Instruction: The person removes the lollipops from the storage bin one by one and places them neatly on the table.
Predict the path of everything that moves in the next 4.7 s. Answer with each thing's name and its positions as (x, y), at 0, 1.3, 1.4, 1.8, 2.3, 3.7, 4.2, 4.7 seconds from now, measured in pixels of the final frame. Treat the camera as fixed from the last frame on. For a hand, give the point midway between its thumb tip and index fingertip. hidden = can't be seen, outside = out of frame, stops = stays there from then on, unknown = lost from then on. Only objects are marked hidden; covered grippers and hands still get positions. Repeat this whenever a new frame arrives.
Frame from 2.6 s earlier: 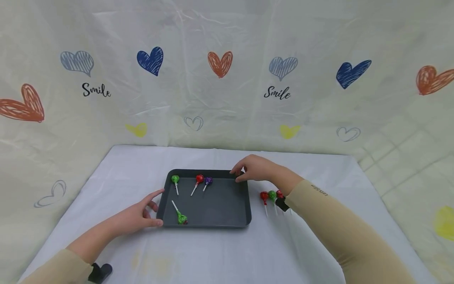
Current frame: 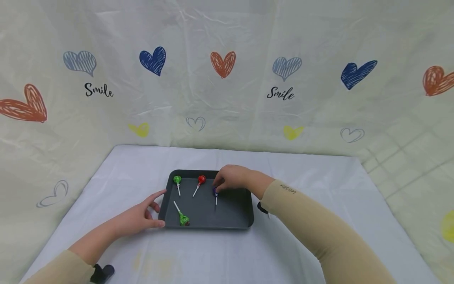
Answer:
purple lollipop: (216, 193) (216, 196) (217, 197) (219, 197) (228, 188) (303, 196) stops
right hand: (221, 191) (222, 195) (222, 195) (222, 195) (231, 185) (306, 193) (304, 195) (302, 186)

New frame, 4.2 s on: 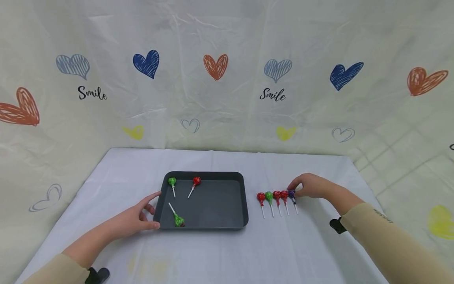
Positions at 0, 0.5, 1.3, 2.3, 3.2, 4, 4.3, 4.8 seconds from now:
right hand: (297, 194) (294, 185) (259, 178) (212, 179) (205, 183) (208, 186) (205, 184) (203, 187)

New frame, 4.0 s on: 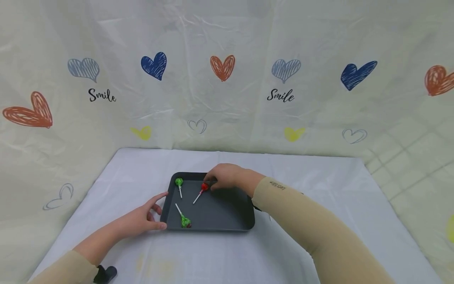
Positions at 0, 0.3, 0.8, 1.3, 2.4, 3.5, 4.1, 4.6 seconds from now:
red lollipop: (203, 189) (202, 189) (203, 189) (206, 189) (246, 183) (316, 198) (310, 199) (310, 199)
right hand: (214, 188) (211, 186) (209, 189) (211, 187) (251, 182) (320, 197) (315, 198) (315, 191)

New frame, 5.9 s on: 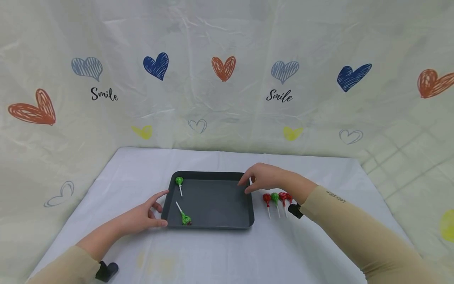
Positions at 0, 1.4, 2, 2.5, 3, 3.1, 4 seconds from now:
green lollipop: (184, 217) (185, 218) (191, 218) (206, 203) stops
right hand: (249, 192) (193, 222) (198, 223) (213, 207) (220, 200) stops

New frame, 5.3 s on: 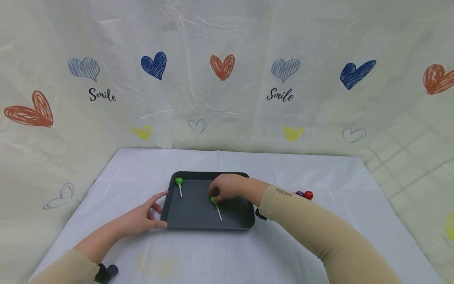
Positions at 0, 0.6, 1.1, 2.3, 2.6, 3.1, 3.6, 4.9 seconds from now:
green lollipop: (215, 203) (217, 199) (226, 192) (302, 192) (318, 192) (320, 197) stops
right hand: (218, 202) (220, 198) (230, 190) (306, 189) (322, 191) (324, 195) (322, 195) (317, 185)

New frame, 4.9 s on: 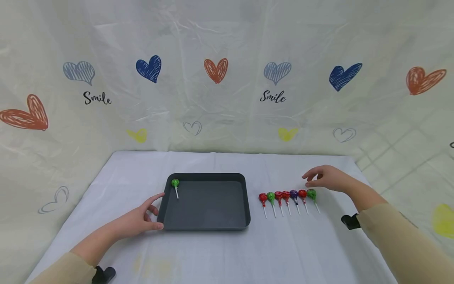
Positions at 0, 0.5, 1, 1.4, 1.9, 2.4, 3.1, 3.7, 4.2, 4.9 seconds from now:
green lollipop: (175, 185) (175, 185) (175, 185) (175, 185) (175, 185) (175, 185) (175, 185) (175, 185) (180, 193) (183, 197)
right hand: (310, 183) (287, 179) (253, 181) (226, 181) (200, 187) (186, 195) (181, 200) (182, 200) (192, 207) (199, 204)

